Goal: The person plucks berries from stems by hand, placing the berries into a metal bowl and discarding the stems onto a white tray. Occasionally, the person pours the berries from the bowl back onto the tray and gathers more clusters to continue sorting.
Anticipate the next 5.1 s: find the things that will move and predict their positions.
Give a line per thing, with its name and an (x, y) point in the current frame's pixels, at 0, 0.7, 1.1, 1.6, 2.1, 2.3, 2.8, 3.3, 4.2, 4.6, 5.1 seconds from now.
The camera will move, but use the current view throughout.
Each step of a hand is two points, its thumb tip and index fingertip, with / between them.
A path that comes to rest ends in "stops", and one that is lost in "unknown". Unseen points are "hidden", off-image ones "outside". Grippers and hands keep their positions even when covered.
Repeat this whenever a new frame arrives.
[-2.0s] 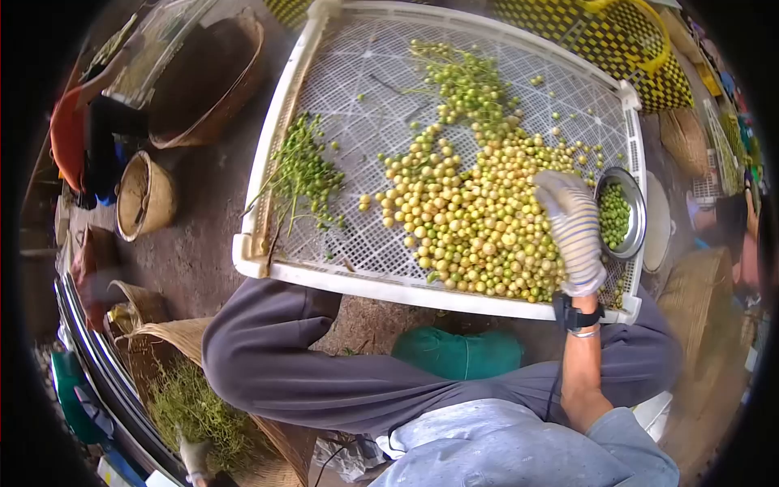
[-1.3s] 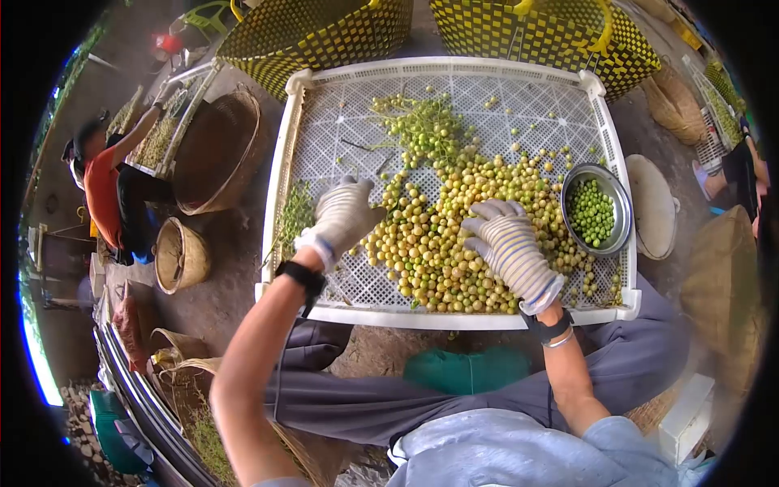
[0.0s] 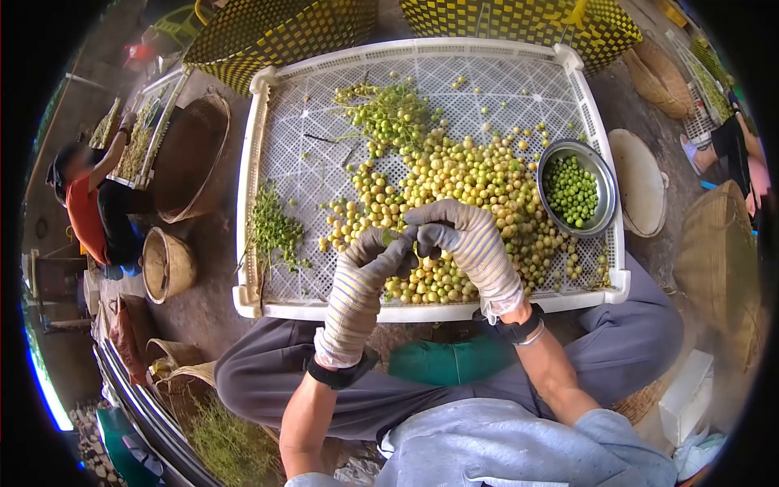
small berry sprig: (402, 239) (349, 266) hidden hidden hidden hidden hidden hidden hidden hidden hidden
small berry sprig: hidden hidden (362, 172) (427, 221) (430, 223) (448, 220) (450, 230) (445, 235) hidden hidden hidden
left hand: (404, 244)/(410, 248) (355, 277)/(358, 280) (363, 173)/(357, 171) (412, 218)/(420, 219) (428, 223)/(440, 228) (452, 222)/(459, 227) (462, 231)/(467, 238) (432, 232)/(439, 234) (371, 352)/(364, 346) (309, 289)/(285, 226) (338, 161)/(374, 76)
right hand: (419, 233)/(409, 219) (491, 190)/(489, 178) (479, 195)/(478, 187) (415, 242)/(422, 217) (434, 229)/(432, 220) (454, 226)/(453, 218) (558, 177)/(567, 166) (452, 236)/(452, 229) (475, 240)/(453, 188) (468, 200)/(459, 154) (486, 254)/(489, 210)

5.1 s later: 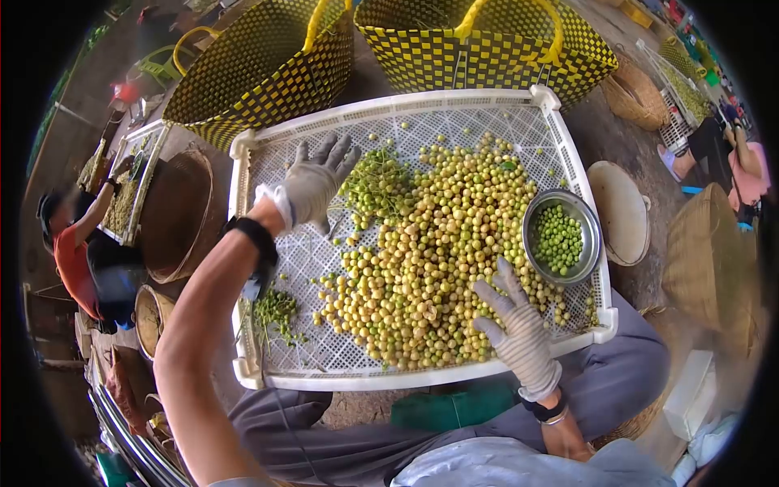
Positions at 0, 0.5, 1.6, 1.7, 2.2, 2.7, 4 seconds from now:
bunch of green berry stems: (377, 185) (371, 208) (365, 229) stops
stem with a few yellow berries: hidden hidden (350, 251) (344, 246) (449, 311) (445, 317) (434, 317)
left hand: (325, 239)/(354, 147) (327, 206)/(330, 197) (336, 265)/(335, 262) (336, 264)/(334, 259) (441, 322)/(440, 320) (443, 325)/(444, 334) (435, 323)/(437, 326)
right hand: (476, 325)/(477, 286) (500, 296)/(506, 268) (476, 326)/(473, 295) (476, 323)/(473, 293) (471, 327)/(466, 290) (467, 300)/(459, 288) (449, 319)/(444, 314)

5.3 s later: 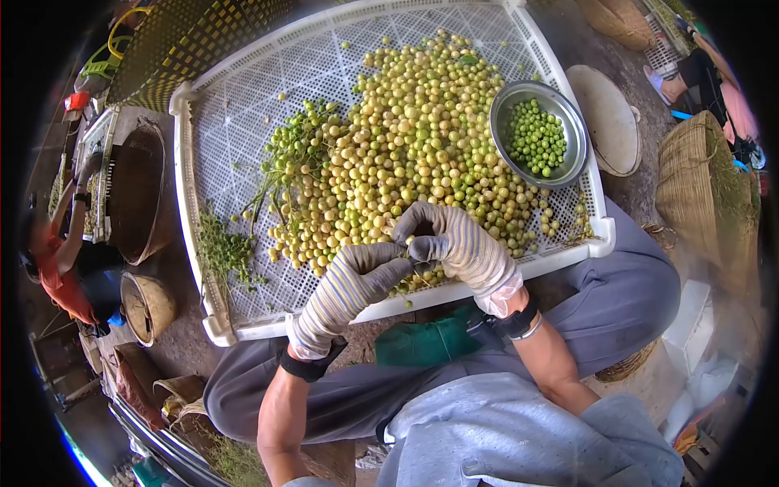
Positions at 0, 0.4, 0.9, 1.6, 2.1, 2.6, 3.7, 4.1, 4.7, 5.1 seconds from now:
stem with a few yellow berries: (404, 247) (368, 233) (379, 232) (354, 229) (388, 236) hidden (529, 131) (533, 166) hidden hidden
left hand: (408, 262)/(410, 275) (365, 226)/(385, 223) (381, 237)/(383, 226) (357, 231)/(362, 220) (392, 251)/(395, 236) (285, 190)/(276, 188) (529, 136)/(523, 122) (520, 179)/(517, 159) outside/(180, 483) (210, 318)/(206, 311)
right hand: (404, 256)/(394, 238) (437, 199)/(430, 150) (388, 251)/(398, 236) (409, 230)/(392, 233) (467, 178)/(464, 172) (543, 141)/(542, 129) (586, 149)/(585, 142) (545, 156)/(538, 152) (546, 150)/(547, 136) (525, 157)/(524, 144)

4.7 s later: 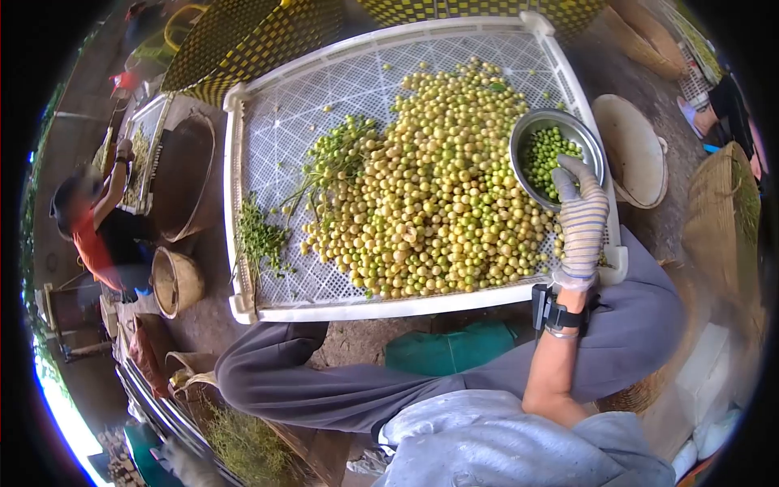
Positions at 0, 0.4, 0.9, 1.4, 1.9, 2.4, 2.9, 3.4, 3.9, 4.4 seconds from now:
leafy yellow berry cluster: hidden hidden (332, 156) (346, 169) (386, 199) (359, 214) (331, 224) (362, 242) (393, 240) (413, 239)
green berry sprig: hidden hidden hidden hidden (389, 171) (366, 186) (418, 145) (308, 176) hidden hidden
left hand: (190, 451)/(169, 436) (239, 283)/(237, 276) (287, 160)/(291, 151) (331, 191)/(336, 183) (376, 234)/(383, 229) (348, 241)/(355, 245) (328, 243)/(334, 242) (377, 264)/(373, 255) (402, 257)/(404, 248) (406, 251)/(411, 242)
right hand: (556, 174)/(559, 161) (533, 179)/(535, 167) (555, 176)/(551, 168) (545, 179)/(543, 170) (413, 228)/(393, 206) (405, 230)/(389, 214) (470, 163)/(479, 143) (352, 273)/(355, 228) (381, 260)/(379, 213) (398, 240)/(400, 196)

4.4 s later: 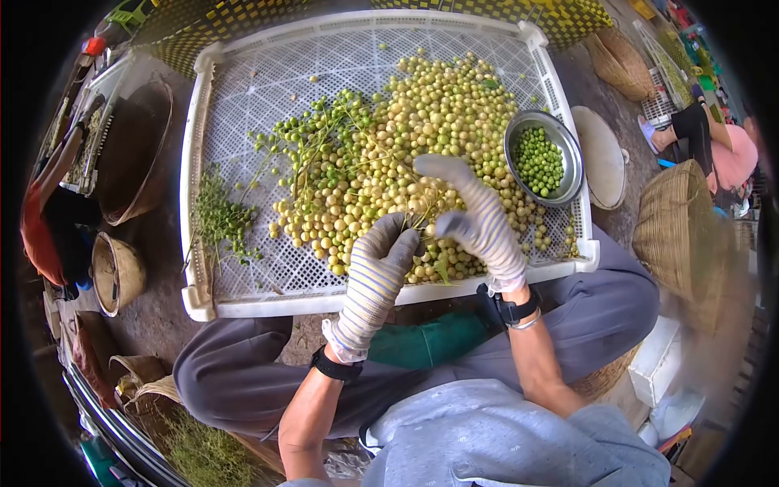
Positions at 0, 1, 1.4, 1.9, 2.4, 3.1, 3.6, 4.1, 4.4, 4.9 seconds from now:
leafy yellow berry cluster: (424, 219) (422, 210) (422, 206) (425, 215) (425, 221) (434, 231) (435, 227) (433, 236) (432, 225) (422, 226)
left hand: (417, 231)/(420, 222) (407, 223)/(408, 216) (405, 224)/(399, 198) (409, 229)/(402, 198) (423, 227)/(414, 200) (406, 216)/(406, 196) (433, 230)/(432, 237) (428, 228)/(428, 232) (424, 224)/(427, 225) (414, 218)/(417, 218)
right hand: (428, 215)/(423, 170) (440, 188)/(424, 181) (446, 177)/(446, 171) (460, 161)/(468, 144) (413, 205)/(395, 186) (445, 206)/(422, 204) (424, 184)/(426, 179) (436, 198)/(423, 195) (428, 184)/(424, 188) (421, 217)/(420, 205)

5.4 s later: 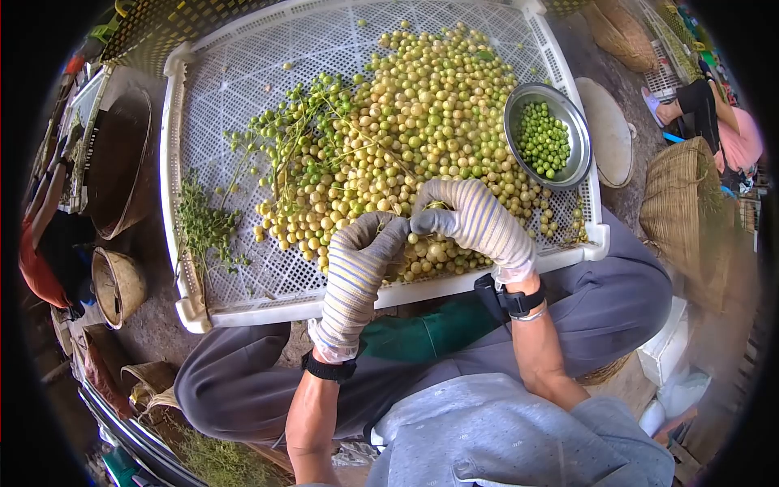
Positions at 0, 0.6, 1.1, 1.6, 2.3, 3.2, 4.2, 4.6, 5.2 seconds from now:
leafy yellow berry cluster: (410, 231) (380, 225) (391, 210) (394, 215) (388, 245) (394, 244) (382, 251) (380, 249) (374, 261)
left hand: (401, 219)/(405, 235) (362, 207)/(371, 219) (382, 213)/(390, 226) (383, 213)/(395, 225) (389, 233)/(384, 229) (394, 237)/(386, 233) (354, 239)/(355, 227) (355, 227)/(356, 225) (332, 229)/(341, 234)
right hand: (410, 225)/(416, 212) (465, 202)/(468, 193) (378, 235)/(375, 196) (397, 225)/(382, 206) (442, 170)/(441, 159) (418, 197)/(409, 188) (412, 212)/(391, 216) (402, 224)/(388, 213) (406, 236)/(399, 220)

